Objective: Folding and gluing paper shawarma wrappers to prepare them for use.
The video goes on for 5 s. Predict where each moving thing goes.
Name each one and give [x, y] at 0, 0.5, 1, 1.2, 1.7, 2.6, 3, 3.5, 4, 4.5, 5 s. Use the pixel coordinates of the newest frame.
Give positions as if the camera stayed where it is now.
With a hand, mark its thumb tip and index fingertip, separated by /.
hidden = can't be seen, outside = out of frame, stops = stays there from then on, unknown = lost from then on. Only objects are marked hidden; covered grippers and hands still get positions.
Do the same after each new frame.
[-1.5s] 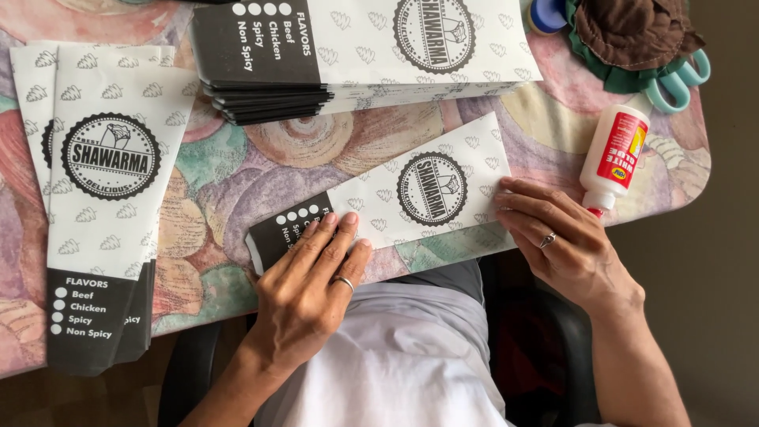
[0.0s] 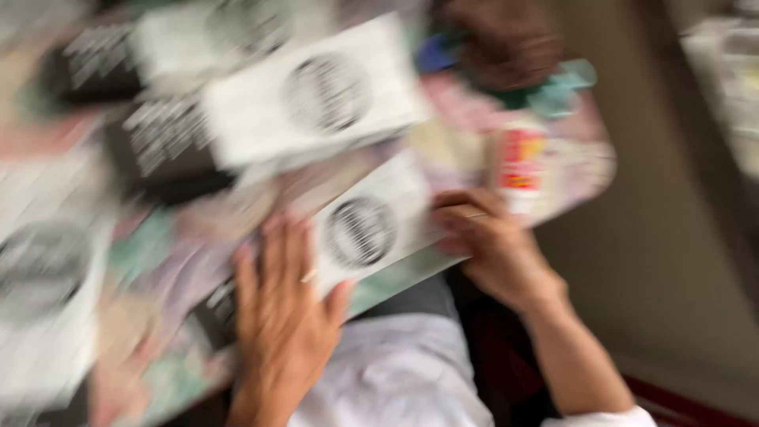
white glue bottle with red tip: [521, 166] [521, 166] [521, 166] [521, 166] [555, 164] [543, 237] [548, 229] [521, 232] [361, 290] [533, 205] [530, 179]
black and white shawarma wrapper: [330, 247] [359, 251] [397, 257] [371, 238] [356, 234] [352, 240] [355, 240] [346, 249] [344, 244] stops
right hand: [448, 232]/[435, 213] [412, 199]/[406, 168] [434, 270]/[432, 178] [516, 211]/[523, 175] [545, 158]/[569, 149] [546, 258]/[606, 232] [543, 238]/[577, 235] [515, 249]/[564, 247] [359, 312]/[407, 294] [550, 196]/[549, 178] [431, 247]/[419, 244]

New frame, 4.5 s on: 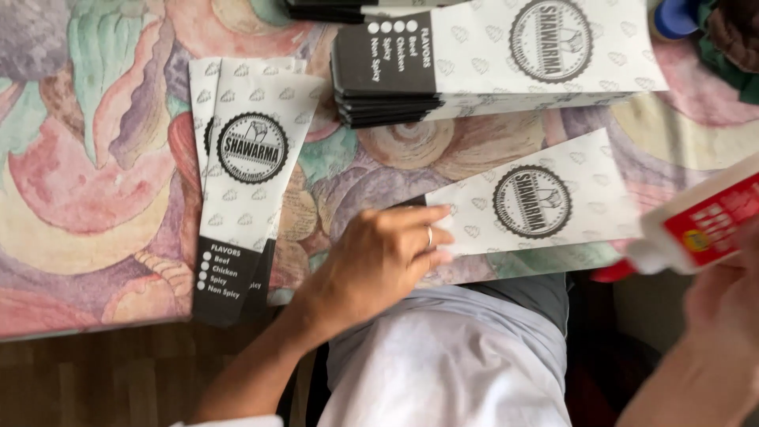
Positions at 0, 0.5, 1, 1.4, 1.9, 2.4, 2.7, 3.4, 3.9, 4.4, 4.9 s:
white glue bottle with red tip: [706, 223] [735, 186] stops
black and white shawarma wrapper: [496, 211] [496, 209] [497, 212] [490, 215] [494, 249] [234, 169] [241, 177] [241, 184] stops
black and white shawarma wrapper: [500, 47] [500, 47] [500, 47] [500, 47] [500, 47] [460, 23] [473, 29] [514, 189] [520, 198] stops
left hand: [449, 261]/[450, 237] [446, 261]/[451, 254] [413, 292]/[445, 257] [462, 299]/[428, 281] [483, 288]/[484, 285] [184, 194]/[157, 171] [218, 195]/[210, 176] [468, 233]/[473, 213] [470, 246]/[477, 241] [467, 239]/[468, 241] [475, 238]/[482, 233]
right hand: [739, 217]/[740, 197] [588, 237]/[579, 230] [530, 249]/[525, 180] [572, 234]/[581, 165] [659, 178]/[639, 128] [508, 85]/outside [546, 96]/[519, 45] [566, 246]/[572, 197] [622, 256]/[613, 231] [620, 250]/[616, 226] [615, 241]/[614, 226]

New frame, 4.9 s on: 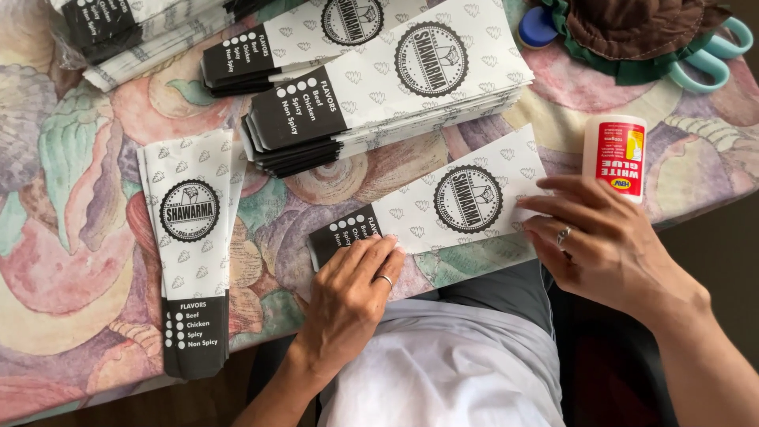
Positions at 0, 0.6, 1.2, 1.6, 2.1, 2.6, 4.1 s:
white glue bottle with red tip: [614, 164] [614, 164] [614, 164] [614, 164] [614, 164] [614, 164] [641, 215]
left hand: [395, 256]/[399, 251] [400, 268]/[398, 253] [446, 212]/[438, 164] [390, 243]/[349, 193] [398, 251]/[394, 202] [400, 255]/[412, 214] [386, 225]/[390, 221]
right hand: [522, 235]/[516, 222] [483, 238]/[467, 190] [492, 241]/[470, 154] [490, 241]/[468, 152] [486, 238]/[469, 148] [492, 263]/[504, 151] [628, 231]/[687, 204]

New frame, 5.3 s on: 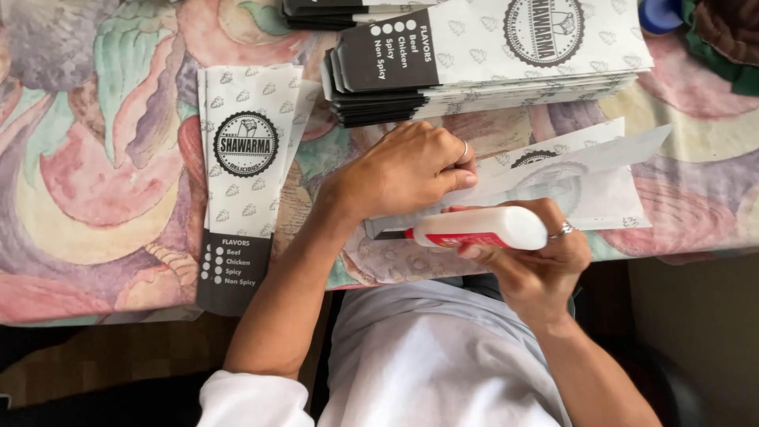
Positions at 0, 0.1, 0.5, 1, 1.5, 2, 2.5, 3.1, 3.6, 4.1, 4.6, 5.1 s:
white glue bottle with red tip: [477, 229] [463, 230] [706, 217] outside outside stops
black and white shawarma wrapper: [516, 187] [514, 187] [504, 195] [501, 193] [496, 196] [494, 205] [265, 179] [249, 189] stops
black and white shawarma wrapper: [493, 40] [493, 40] [493, 40] [493, 40] [493, 40] [493, 40] [493, 41] [501, 193] [503, 190] [503, 200] [497, 194] [501, 200]
left hand: [473, 179]/[462, 189] [473, 177]/[462, 189] [466, 227]/[470, 209] [460, 235]/[472, 230] [396, 276]/[414, 225] [478, 285]/[466, 248] [228, 207]/[195, 198] [439, 232]/[453, 223] [450, 228]/[453, 224] [440, 228]/[437, 226] [441, 217]/[438, 228] [433, 217]/[433, 233]
right hand: [462, 247]/[497, 245] [449, 251]/[504, 281] [738, 217]/[753, 191] [690, 195]/[702, 170] [581, 283]/[622, 211] [612, 233]/[621, 207] [543, 103]/[538, 61] [593, 238]/[588, 225] [604, 236]/[597, 224] [603, 255]/[594, 226] [577, 229]/[574, 192] [547, 231]/[537, 189]

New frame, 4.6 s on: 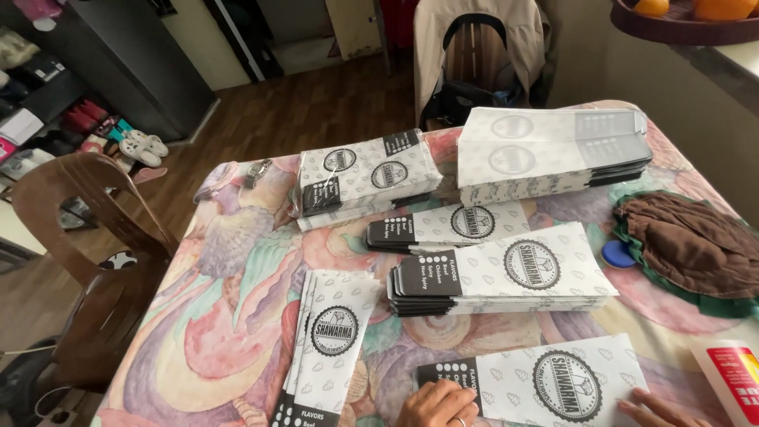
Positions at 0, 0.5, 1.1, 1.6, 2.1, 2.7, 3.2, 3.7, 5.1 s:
left hand: [472, 396]/[471, 407] [466, 396]/[467, 412] [448, 395]/[447, 413] [460, 396]/[450, 417] [473, 412]/[458, 401] [472, 371]/[472, 352] [474, 376]/[476, 352] [489, 410]/[474, 354] [464, 379]/[465, 364]
right hand: outside/[620, 394] outside/[563, 382] outside/[577, 400] outside/[558, 366] [567, 419]/[555, 351] [565, 403]/[571, 338] [567, 391]/[551, 335] [563, 393]/[547, 339] [582, 393]/[582, 336]

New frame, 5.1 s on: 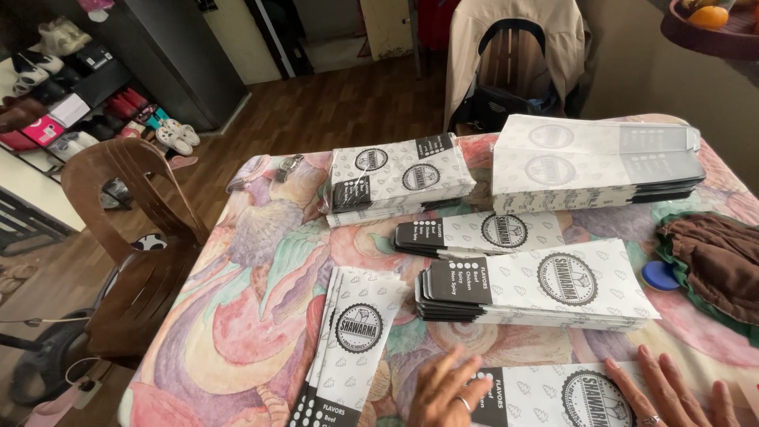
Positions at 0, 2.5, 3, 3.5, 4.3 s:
left hand: [487, 391]/[488, 376] [491, 402]/[494, 408] [503, 393]/[500, 389] [502, 390]/[497, 386] [502, 378]/[503, 379]
right hand: [611, 418]/[614, 359] outside outside outside outside

